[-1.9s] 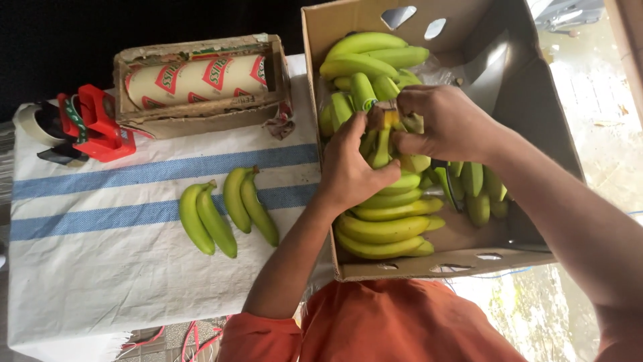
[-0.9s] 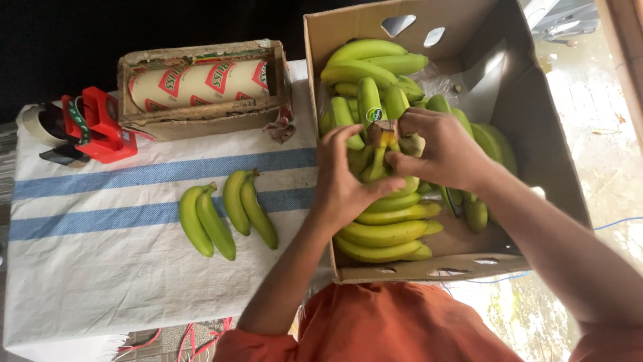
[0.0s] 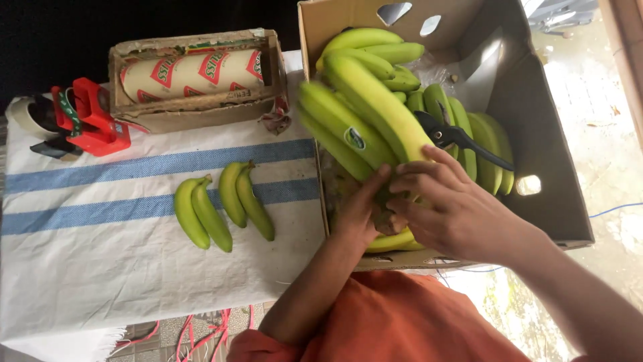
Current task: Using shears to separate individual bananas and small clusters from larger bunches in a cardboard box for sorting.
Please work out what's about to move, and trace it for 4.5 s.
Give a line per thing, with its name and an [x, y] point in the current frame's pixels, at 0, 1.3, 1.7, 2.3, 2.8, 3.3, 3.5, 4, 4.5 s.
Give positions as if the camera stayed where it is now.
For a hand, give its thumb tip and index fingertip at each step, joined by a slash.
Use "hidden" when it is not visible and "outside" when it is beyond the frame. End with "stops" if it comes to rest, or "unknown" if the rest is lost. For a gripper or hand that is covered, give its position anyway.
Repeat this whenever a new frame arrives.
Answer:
bunch of green bananas: [367, 121] [379, 85] [386, 91] [383, 76] [348, 79] [349, 80] [346, 81] [341, 95] [358, 94]
green and black shears: [454, 139] [454, 139] [454, 139] [454, 139] [454, 139] [451, 139] [448, 134] [452, 227] [444, 213]
left hand: [385, 167]/[392, 161] [391, 115]/[337, 80] [396, 114]/[340, 78] [409, 101]/[344, 72] [376, 95]/[327, 82] [370, 102]/[321, 78] [370, 103]/[316, 76] [372, 115]/[320, 96] [380, 121]/[330, 92]
right hand: [404, 219]/[393, 211] [399, 152]/[409, 127] [402, 157]/[416, 138] [413, 146]/[413, 130] [422, 143]/[417, 143] [419, 181]/[461, 121] [424, 176]/[463, 116] [472, 261]/[427, 233] [463, 243]/[425, 233]

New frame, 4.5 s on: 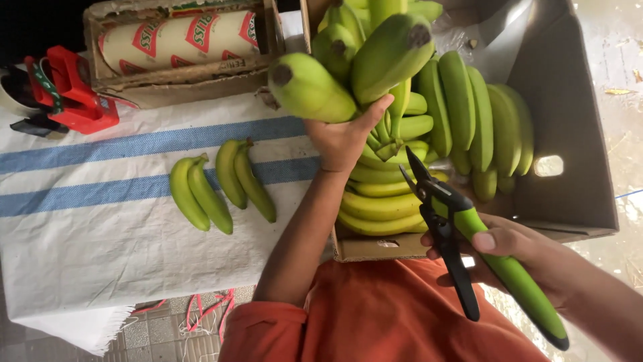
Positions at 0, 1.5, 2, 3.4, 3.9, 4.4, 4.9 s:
bunch of green bananas: [360, 70] [352, 81] [357, 88] [354, 88] [335, 99] [330, 104] [316, 96]
green and black shears: [462, 226] [459, 220] [451, 205] [445, 207] [461, 226] [468, 188] [448, 201]
left hand: [385, 101]/[328, 67] [335, 86]/[310, 69] [334, 96]/[300, 76] [315, 92]/[309, 78] [309, 103]/[297, 77] [311, 110]/[298, 87] [319, 102]/[305, 85]
right hand: [474, 241]/[431, 225] [454, 220]/[409, 217] [437, 216]/[407, 216] [431, 226]/[409, 230] [457, 240]/[407, 241] [456, 206]/[413, 216] [443, 216]/[422, 220]

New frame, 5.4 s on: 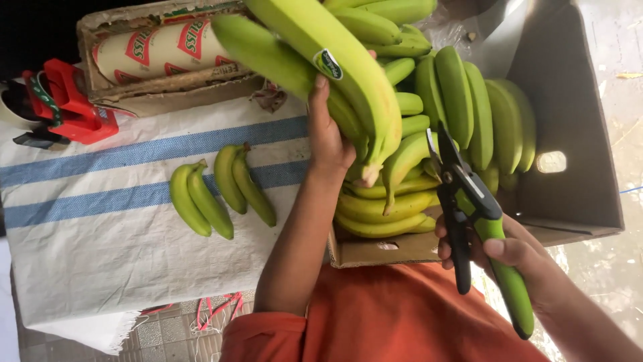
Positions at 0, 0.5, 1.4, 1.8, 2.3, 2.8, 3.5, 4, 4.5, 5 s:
bunch of green bananas: [327, 75] [335, 55] [354, 78] [345, 58] [383, 59] [398, 76] [391, 65] [369, 61] [378, 76] [378, 68]
green and black shears: [472, 211] [468, 217] [437, 217] [435, 233] [454, 220] [456, 214] [454, 223] [468, 202] [482, 184] [476, 184]
left hand: [324, 78]/[355, 53] [353, 81]/[323, 64] [362, 112]/[356, 100] [352, 68]/[349, 59] [383, 64]/[347, 10] [396, 79]/[373, 33] [391, 79]/[389, 47] [361, 68]/[344, 37] [385, 65]/[372, 69] [375, 65]/[373, 53]
right hand: [487, 246]/[444, 219] [485, 257]/[438, 223] [428, 259]/[432, 176] [438, 283]/[444, 195] [446, 257]/[444, 185] [456, 251]/[447, 181] [468, 258]/[428, 213] [472, 236]/[444, 192] [489, 206]/[454, 182] [481, 212]/[453, 177]

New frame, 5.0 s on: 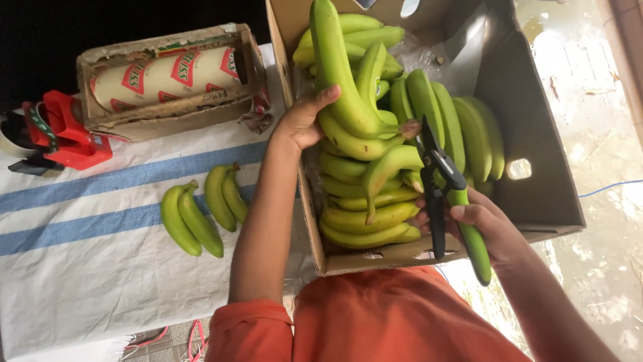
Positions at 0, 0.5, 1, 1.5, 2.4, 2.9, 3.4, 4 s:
bunch of green bananas: [352, 90] [345, 79] [324, 75] [318, 79] [346, 81] [334, 82] [303, 76] [309, 82]
green and black shears: [447, 191] [448, 192] [428, 208] [421, 202] [425, 191] [423, 192] [444, 200] [437, 189]
left hand: [347, 87]/[347, 78] [344, 94]/[329, 53] [345, 139]/[276, 52] [337, 143]/[274, 67] [364, 142]/[303, 61] [356, 143]/[296, 62] [308, 104]/[248, 47] [313, 106]/[268, 54]
right hand: [452, 216]/[427, 186] [445, 232]/[429, 183] [433, 247]/[409, 194] [425, 237]/[405, 178] [414, 201]/[401, 195] [412, 211]/[410, 195] [439, 224]/[416, 182] [429, 215]/[411, 164]

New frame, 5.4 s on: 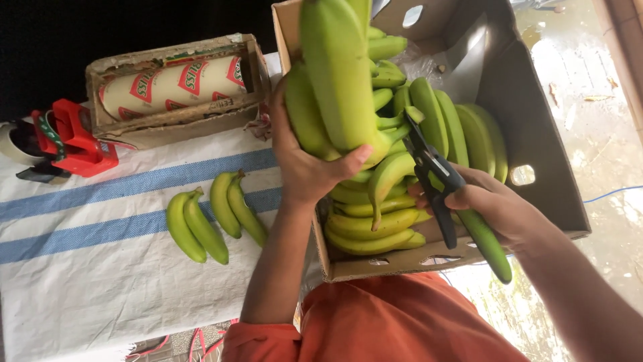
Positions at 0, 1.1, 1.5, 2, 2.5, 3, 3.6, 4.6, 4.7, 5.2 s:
bunch of green bananas: [337, 90] [313, 87] [376, 147] [387, 170] [396, 166] [387, 146] [384, 136] [355, 134] [355, 133] [376, 134]
green and black shears: [447, 186] [454, 142] [433, 125] [454, 96] [474, 100] [470, 198] [429, 159] [384, 142] [384, 141] [378, 138]
left hand: [362, 147]/[292, 77] [343, 150]/[270, 91] [369, 193]/[328, 113] [361, 152]/[368, 117] [398, 178]/[388, 103] [388, 141]/[381, 90] [387, 138]/[359, 88] [359, 130]/[319, 88] [359, 130]/[319, 89] [356, 128]/[328, 95]
right hand: [447, 201]/[415, 180] [455, 150]/[424, 138] [424, 136]/[413, 136] [419, 114]/[434, 104] [428, 140]/[452, 89] [457, 236]/[436, 175] [416, 180]/[404, 145] [371, 155]/[374, 143] [370, 154]/[375, 147] [370, 155]/[377, 153]

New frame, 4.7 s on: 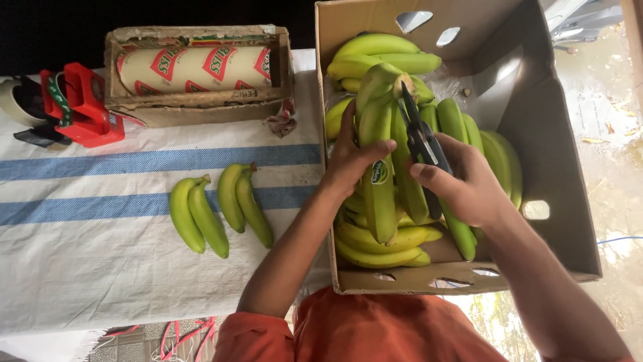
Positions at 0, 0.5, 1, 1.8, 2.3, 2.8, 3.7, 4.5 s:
bunch of green bananas: [390, 146] [408, 150] [411, 147] [422, 140] [421, 145] [326, 173] [298, 209] [275, 229]
green and black shears: [430, 161] [425, 157] [496, 127] [498, 151] hidden hidden hidden hidden
green banana with sticker: hidden [374, 165] [365, 159] [373, 169] [353, 175] [223, 208] [161, 199] [104, 278]
left hand: [399, 144]/[358, 95] [392, 140]/[362, 102] [378, 133]/[382, 127] [386, 135]/[390, 115] [390, 145]/[386, 117] [238, 160]/[235, 150] [172, 193]/[146, 194] [298, 248]/[252, 197]
right hand: [410, 171]/[411, 163] [408, 171]/[413, 169] [472, 138]/[492, 117] [423, 120]/[432, 90] [439, 143]/[427, 96] [346, 164]/[298, 149] [303, 207]/[281, 193] [274, 241]/[250, 227]

